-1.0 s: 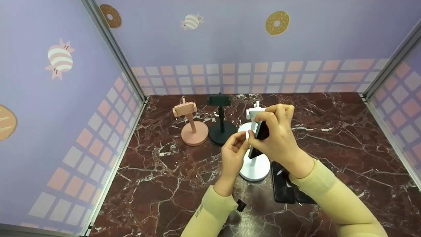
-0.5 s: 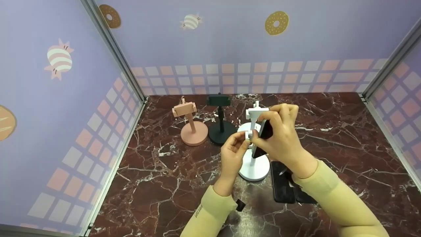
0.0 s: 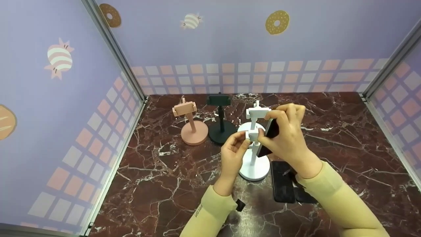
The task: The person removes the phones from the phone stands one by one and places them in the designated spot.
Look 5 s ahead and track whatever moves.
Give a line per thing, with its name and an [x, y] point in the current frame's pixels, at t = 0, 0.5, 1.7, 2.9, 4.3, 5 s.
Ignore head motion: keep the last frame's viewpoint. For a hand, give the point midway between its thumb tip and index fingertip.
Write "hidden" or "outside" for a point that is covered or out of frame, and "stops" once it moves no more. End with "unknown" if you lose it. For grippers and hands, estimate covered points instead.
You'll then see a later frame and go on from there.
black smartphone: [268, 138] [272, 137] [285, 142] [299, 156] [343, 174] [351, 179]
white phone stand: [255, 157] [255, 156] [255, 155] [256, 155] [262, 147] [282, 138]
left hand: [246, 134] [246, 134] [251, 140] [256, 143] [262, 136] [283, 125]
right hand: [263, 120] [267, 120] [280, 125] [298, 136] [338, 151] [342, 157]

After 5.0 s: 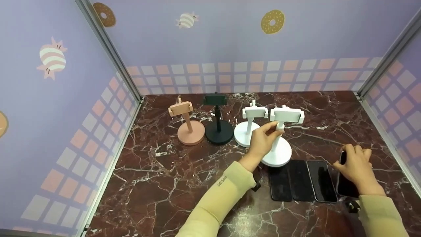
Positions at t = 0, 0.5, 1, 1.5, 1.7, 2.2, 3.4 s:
white phone stand: [278, 137] [284, 131] [286, 127] stops
left hand: [279, 124] [286, 120] [287, 115] stops
right hand: [337, 155] [332, 157] [330, 158] [328, 158] [328, 158] stops

